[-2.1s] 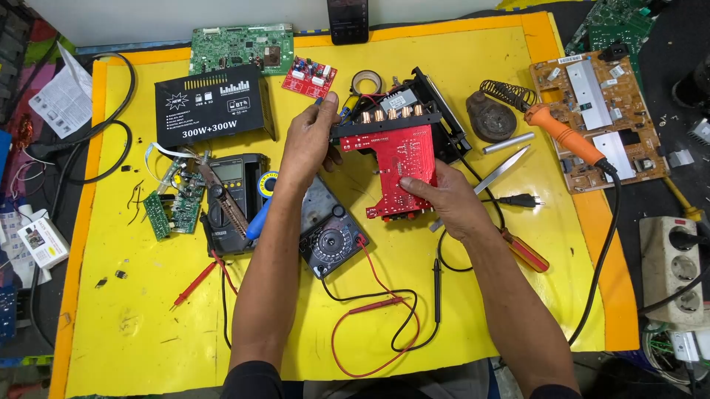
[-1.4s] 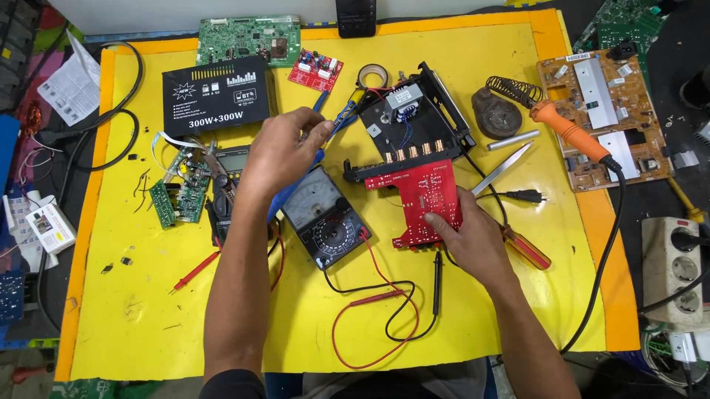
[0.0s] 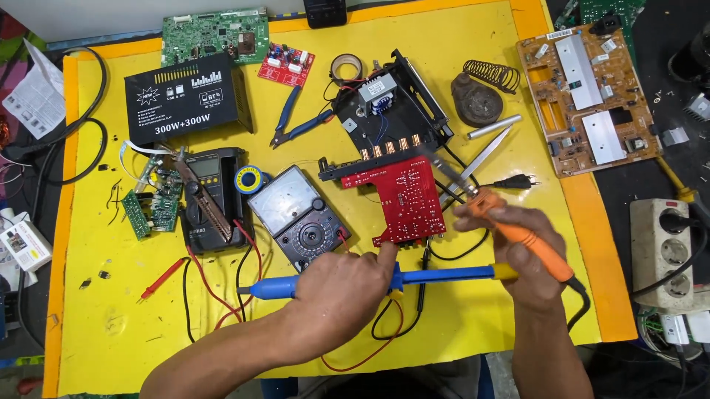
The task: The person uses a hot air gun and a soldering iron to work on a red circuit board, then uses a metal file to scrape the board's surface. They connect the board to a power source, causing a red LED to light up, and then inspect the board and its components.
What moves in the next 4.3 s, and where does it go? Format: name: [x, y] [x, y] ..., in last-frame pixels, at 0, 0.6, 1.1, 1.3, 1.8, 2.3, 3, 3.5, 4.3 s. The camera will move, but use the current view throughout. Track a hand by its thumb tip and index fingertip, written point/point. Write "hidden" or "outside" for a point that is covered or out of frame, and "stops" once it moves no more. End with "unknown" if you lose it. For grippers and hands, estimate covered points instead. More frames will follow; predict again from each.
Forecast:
blue and yellow desoldering pump: [377, 282] [357, 253] [280, 189] [291, 190] [295, 197] [298, 193] [387, 233] [347, 281] [282, 188]
orange soldering iron: [519, 234] [548, 214] [517, 220] [513, 217] [512, 218] [512, 219] [621, 223] [455, 258] [519, 226]
left hand: [367, 273]/[377, 265] [343, 263]/[351, 252] [268, 219]/[292, 160] [281, 217]/[303, 162] [289, 225]/[306, 168] [288, 219]/[311, 164] [387, 263]/[379, 241] [408, 281]/[420, 252] [282, 213]/[296, 159]
right hand: [511, 247]/[491, 215] [542, 220]/[542, 187] [494, 205]/[489, 201] [491, 203]/[485, 199] [488, 203]/[484, 200] [486, 202]/[484, 200] [637, 256]/[633, 203] [449, 283]/[437, 239] [499, 211]/[500, 208]

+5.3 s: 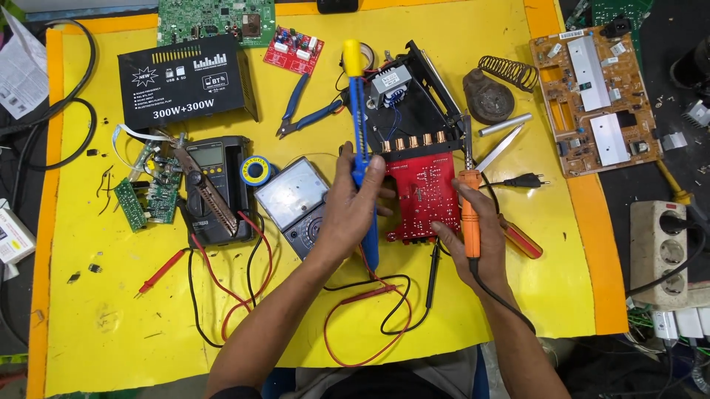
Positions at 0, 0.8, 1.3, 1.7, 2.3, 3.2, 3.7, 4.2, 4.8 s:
blue and yellow desoldering pump: [362, 164] [352, 165] [352, 173] [352, 180] [351, 183] [311, 159] [272, 209] [294, 211] [296, 211]
orange soldering iron: [470, 213] [465, 216] [472, 213] [472, 211] [471, 209] [475, 216] [509, 247] [510, 243] [513, 239]
left hand: [378, 158]/[355, 149] [371, 157]/[352, 156] [375, 185]/[362, 158] [375, 195]/[366, 166] [377, 203]/[368, 173] [330, 166]/[331, 157] [283, 236]/[286, 177] [306, 241]/[309, 181] [309, 236]/[310, 181]
right hand: [438, 220]/[466, 183] [437, 221]/[457, 195] [439, 221]/[472, 194] [440, 220]/[473, 191] [441, 220]/[471, 185] [445, 220]/[467, 189] [489, 235]/[490, 229] [492, 232]/[490, 229] [493, 230]/[490, 224]

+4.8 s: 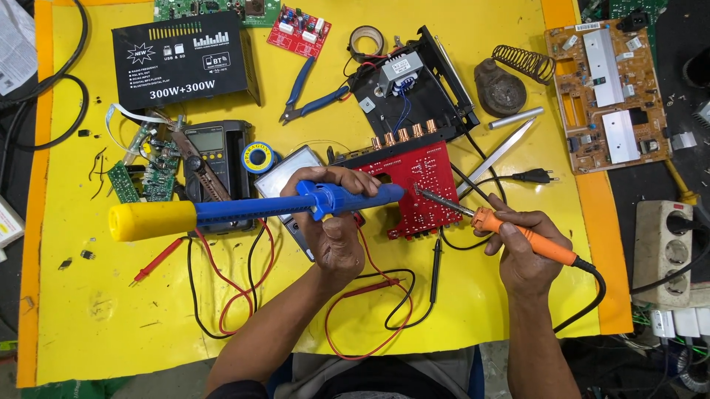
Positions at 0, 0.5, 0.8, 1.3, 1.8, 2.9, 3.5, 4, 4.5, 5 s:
red circuit board with black connector panel: [418, 180] [418, 180] [418, 180] [418, 180] [418, 180] [418, 180] [418, 180] [418, 180] [420, 177] [388, 164]
blue and yellow desoldering pump: [307, 202] [308, 202] [305, 201] [308, 201] [309, 200] [332, 196] [273, 98] [303, 116] stops
orange soldering iron: [524, 236] [524, 231] [528, 233] [523, 235] [518, 241] [520, 239] [657, 165] [627, 120] [593, 112] [593, 112]
left hand: [322, 229]/[321, 171] [324, 231]/[320, 170] [321, 230]/[320, 170] [321, 233]/[322, 170] [327, 226]/[323, 167] [350, 216]/[342, 167] [280, 116]/[264, 73] [396, 165]/[381, 127] [406, 189]/[384, 186] [374, 185]/[398, 164]
right hand: [504, 226]/[501, 220] [503, 223]/[502, 215] [508, 225]/[508, 217] [498, 230]/[500, 221] [487, 234]/[492, 223] [488, 234]/[493, 221] [645, 146]/[641, 140] [606, 95]/[607, 99] [439, 191]/[445, 181] [380, 214]/[394, 197]

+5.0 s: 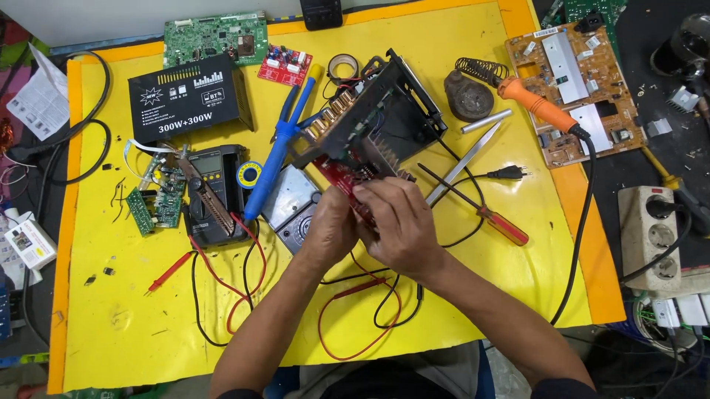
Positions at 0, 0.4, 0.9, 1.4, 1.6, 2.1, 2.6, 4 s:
left hand: [347, 187]/[372, 168] [360, 183]/[365, 171] [366, 206]/[375, 198] [354, 198]/[361, 195] [352, 197]/[358, 195] [349, 197]/[353, 193] [350, 193]/[356, 189] [341, 187]/[343, 178]
right hand: [348, 210]/[357, 193] [385, 211]/[374, 192] [376, 188]/[383, 183] [369, 192]/[378, 189] [367, 188]/[374, 186] [366, 187]/[369, 185] [368, 185]/[368, 184] [399, 267]/[394, 257]

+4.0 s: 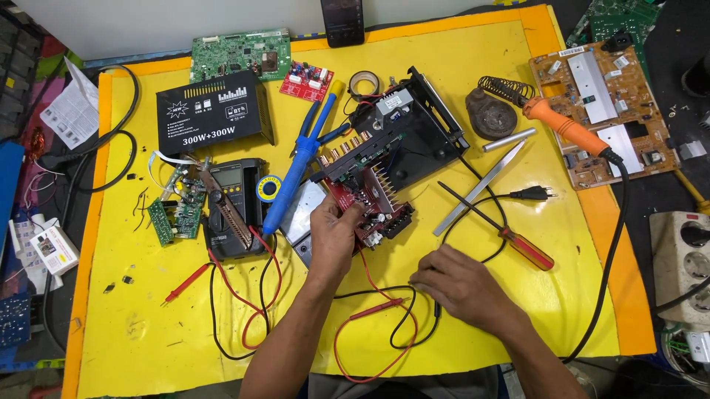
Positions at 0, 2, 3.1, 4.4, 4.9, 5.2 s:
red circuit board with black connector panel: [366, 191] [368, 189] [366, 191] [365, 194] [360, 184] [354, 182]
small black IC chip: hidden hidden [499, 83] [603, 241] stops
left hand: [360, 205]/[363, 195] [360, 210]/[363, 193] [360, 207]/[365, 198] [358, 205]/[361, 204] [353, 202]/[353, 186] [355, 201]/[349, 183]

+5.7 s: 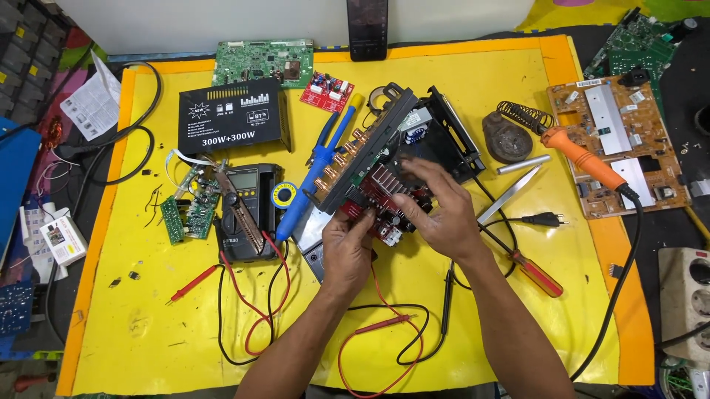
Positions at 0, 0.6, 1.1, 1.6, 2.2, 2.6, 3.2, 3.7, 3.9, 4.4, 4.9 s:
right hand: [398, 198]/[397, 174] [361, 229]/[363, 190] [366, 225]/[367, 193] [365, 222]/[368, 196] [363, 225]/[366, 195] [387, 206]/[395, 179] [390, 200]/[394, 181] stops

